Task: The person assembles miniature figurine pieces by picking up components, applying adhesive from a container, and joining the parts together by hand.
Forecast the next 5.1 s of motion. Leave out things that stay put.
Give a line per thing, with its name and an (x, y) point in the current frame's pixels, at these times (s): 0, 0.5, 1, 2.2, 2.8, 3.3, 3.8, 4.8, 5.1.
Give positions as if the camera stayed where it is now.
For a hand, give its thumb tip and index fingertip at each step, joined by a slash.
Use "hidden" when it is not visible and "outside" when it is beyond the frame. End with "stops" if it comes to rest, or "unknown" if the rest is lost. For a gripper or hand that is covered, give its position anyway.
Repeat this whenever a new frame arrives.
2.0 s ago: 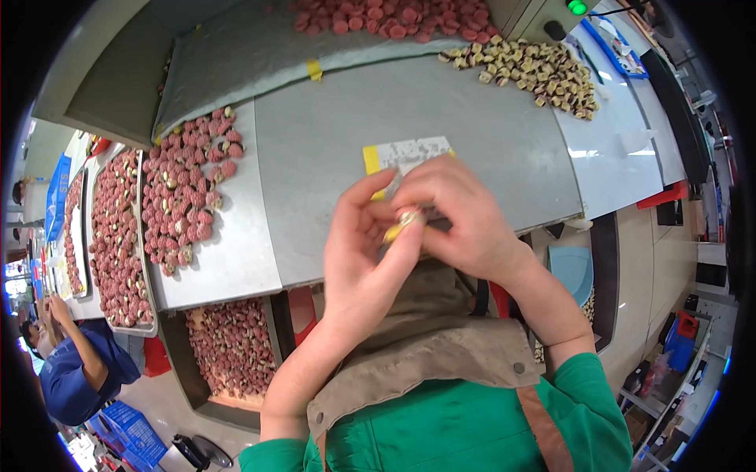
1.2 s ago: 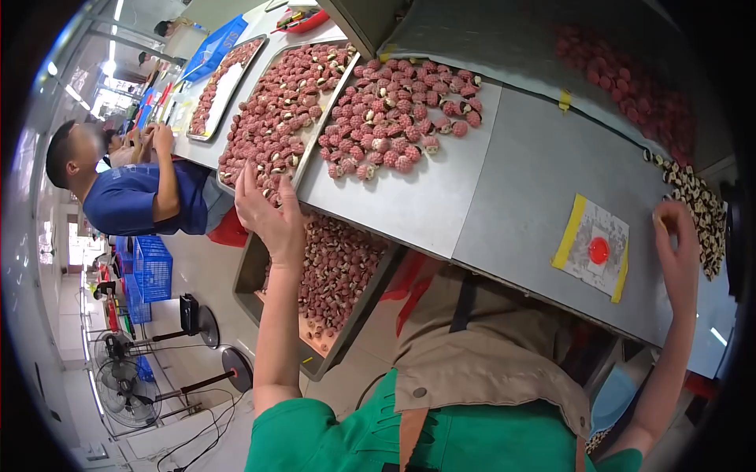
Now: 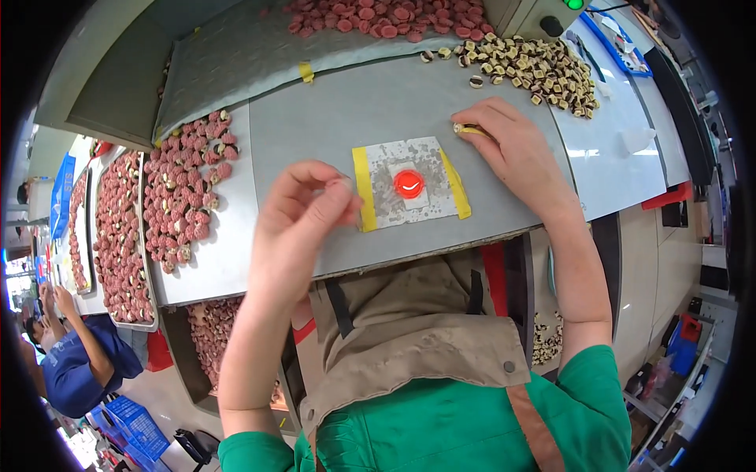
pink berry-shaped cap: (340, 189) (368, 201) (369, 200) (398, 216) hidden hidden hidden hidden hidden
cream and brown figurine head: (458, 127) (403, 187) (401, 188) (403, 222) hidden hidden hidden hidden hidden
cream and brown figurine head: (426, 55) (426, 55) (426, 55) (426, 55) (426, 55) (426, 55) (439, 119) (435, 124) (447, 126)
left hand: (334, 183)/(339, 162) (342, 201)/(367, 175) (345, 201)/(365, 178) (405, 231)/(373, 176) (132, 243)/(125, 237) (194, 146)/(187, 129) (374, 40)/(360, 34) (331, 189)/(344, 158) (317, 195)/(337, 162)
right hand: (468, 139)/(461, 122) (418, 194)/(405, 178) (418, 198)/(403, 181) (396, 228)/(396, 210) (449, 190)/(432, 156) (471, 82)/(465, 60) (444, 123)/(448, 108) (446, 132)/(438, 116) (455, 138)/(448, 116)

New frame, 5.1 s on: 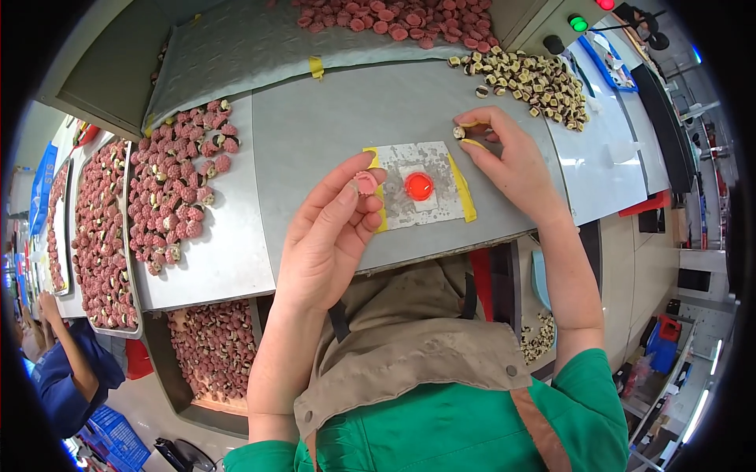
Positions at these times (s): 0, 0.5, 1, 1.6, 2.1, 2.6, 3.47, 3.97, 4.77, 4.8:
pink berry-shaped cap: (366, 182) (365, 187) (365, 188) (375, 191) (367, 189) (384, 186) hidden hidden hidden hidden
cream and brown figurine head: (459, 132) (455, 135) (412, 191) (410, 182) (380, 187) (393, 190) hidden hidden hidden hidden
cream and brown figurine head: (482, 91) (482, 91) (482, 91) (482, 91) (482, 91) (482, 91) (482, 91) (472, 100) (483, 113) (484, 115)
left hand: (345, 189)/(362, 158) (347, 194)/(362, 159) (350, 197)/(359, 164) (351, 192)/(370, 170) (357, 196)/(371, 171) (367, 193)/(374, 163) (252, 205)/(251, 182) (151, 180)/(141, 164) (360, 113)/(361, 108) (357, 125)/(362, 120)
right hand: (469, 144)/(464, 123) (468, 145)/(460, 130) (440, 197)/(417, 178) (426, 195)/(412, 171) (397, 199)/(383, 179) (394, 203)/(400, 174) (425, 192)/(429, 166) (483, 108)/(482, 95) (498, 121)/(494, 106) (498, 122)/(495, 108)

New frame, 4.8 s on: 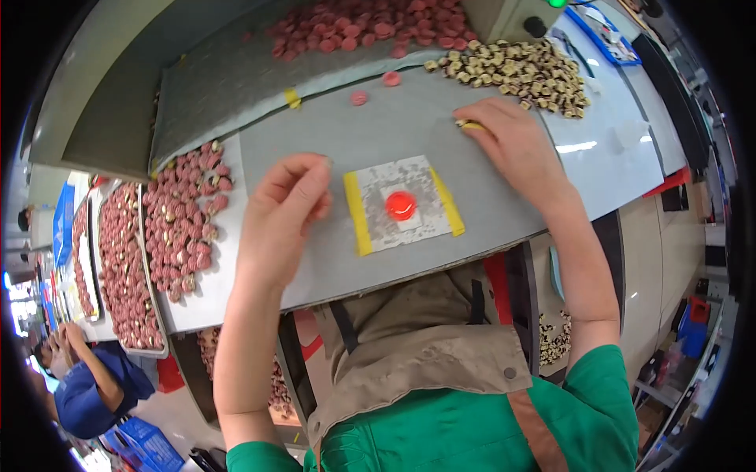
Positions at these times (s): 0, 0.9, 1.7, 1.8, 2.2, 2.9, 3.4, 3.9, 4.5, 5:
pink berry-shaped cap: hidden (327, 216) (332, 219) (333, 221) (336, 224) (332, 220) (359, 233) (363, 235) hidden hidden
cream and brown figurine head: (461, 122) (413, 183) (390, 219) (392, 216) (365, 213) (349, 217) (373, 235) (373, 238) hidden hidden
pink berry-shaped cap: (391, 79) (391, 79) (391, 79) (391, 79) (391, 79) (391, 79) (391, 79) (391, 79) (391, 78) (424, 138)
left hand: (314, 166)/(323, 157) (310, 229)/(323, 194) (312, 232)/(326, 197) (312, 232)/(328, 198) (311, 231)/(335, 205) (321, 232)/(329, 202) (329, 232)/(330, 190) (351, 239)/(342, 188) (133, 295)/(125, 289) (344, 113)/(347, 93)
right hand: (472, 129)/(466, 114) (424, 196)/(412, 178) (407, 222)/(385, 211) (409, 221)/(386, 208) (377, 227)/(356, 211) (353, 233)/(343, 212) (354, 263)/(348, 225) (360, 255)/(352, 229) (396, 83)/(388, 71) (441, 117)/(434, 105)

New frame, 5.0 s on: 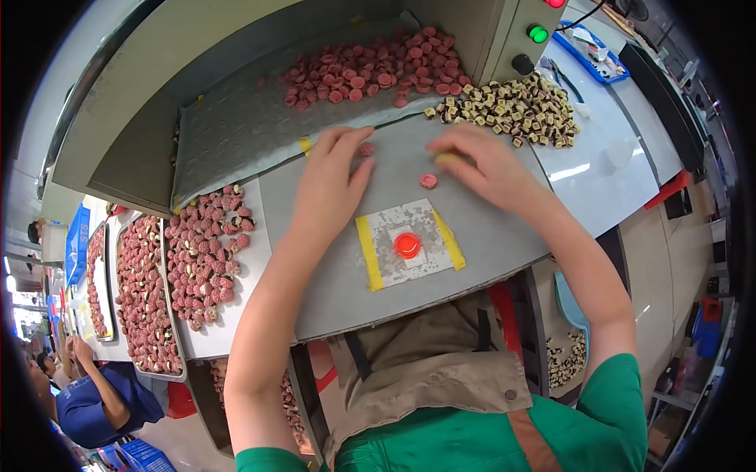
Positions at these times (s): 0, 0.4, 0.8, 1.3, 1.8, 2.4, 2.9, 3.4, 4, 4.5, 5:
pink berry-shaped cap: (366, 150) (335, 204) (368, 253) (375, 251) (376, 248) (376, 250) (378, 248) (392, 249) (389, 248) (406, 259) (401, 262)
cream and brown figurine head: (430, 112) (456, 155) (478, 196) (479, 196) (414, 242) (409, 242) (409, 244) (404, 249) (388, 254) (404, 270) (398, 273)
left hand: (363, 161)/(364, 143) (336, 206)/(343, 189) (345, 259)/(357, 232) (333, 266)/(356, 240) (334, 267)/(348, 241) (336, 268)/(352, 241) (343, 270)/(356, 243) (353, 268)/(368, 243) (360, 271)/(367, 244) (368, 274)/(370, 238) (393, 280)/(374, 236)
right hand: (445, 163)/(440, 152) (455, 137)/(446, 125) (484, 209)/(475, 195) (486, 207)/(477, 191) (426, 252)/(410, 240) (428, 252)/(406, 242) (420, 258)/(404, 244) (405, 265)/(394, 249) (384, 272)/(381, 255) (384, 290)/(381, 259) (395, 285)/(391, 265)

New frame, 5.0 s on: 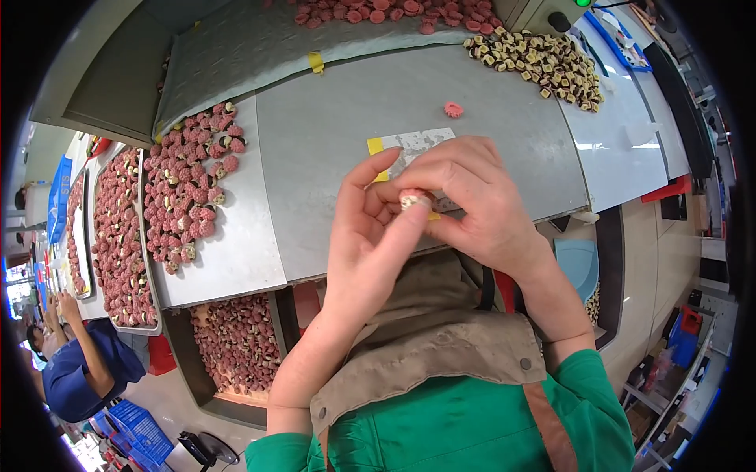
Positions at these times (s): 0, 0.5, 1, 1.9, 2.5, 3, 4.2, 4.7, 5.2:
pink berry-shaped cap: (452, 110) (452, 110) (452, 110) (350, 118) (378, 171) (368, 176) stops
cream and brown figurine head: hidden hidden hidden (497, 107) (496, 125) (488, 129) (416, 177) (415, 170) (375, 178)
left hand: (417, 205)/(391, 154) (330, 208)/(342, 178) (130, 245)/(119, 239) (370, 120)/(369, 105) (354, 176)/(368, 145) (338, 182)/(358, 154) (342, 188)/(363, 159) (343, 187)/(364, 160) (352, 187)/(368, 160)
right hand: (414, 214)/(415, 186) (422, 197)/(408, 163) (501, 128)/(495, 116) (504, 122)/(496, 94) (503, 137)/(501, 116) (503, 136)/(494, 120) (440, 180)/(420, 166) (433, 181)/(420, 162) (389, 193)/(382, 169)

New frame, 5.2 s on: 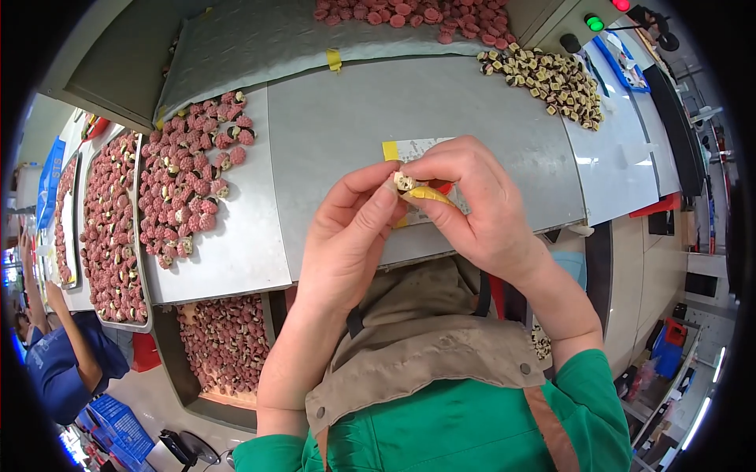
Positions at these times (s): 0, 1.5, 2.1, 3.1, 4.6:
pink berry-shaped cap: hidden hidden hidden (403, 156) (394, 184)
cream and brown figurine head: hidden hidden hidden (503, 135) (436, 183)
left hand: (382, 188)/(396, 163) (134, 219)/(127, 207) (212, 100)/(213, 80) (398, 158)/(402, 135) (366, 184)/(389, 158)
right hand: (417, 197)/(417, 173) (510, 128)/(507, 122) (521, 92)/(523, 80) (515, 147)/(511, 125) (460, 191)/(445, 176)

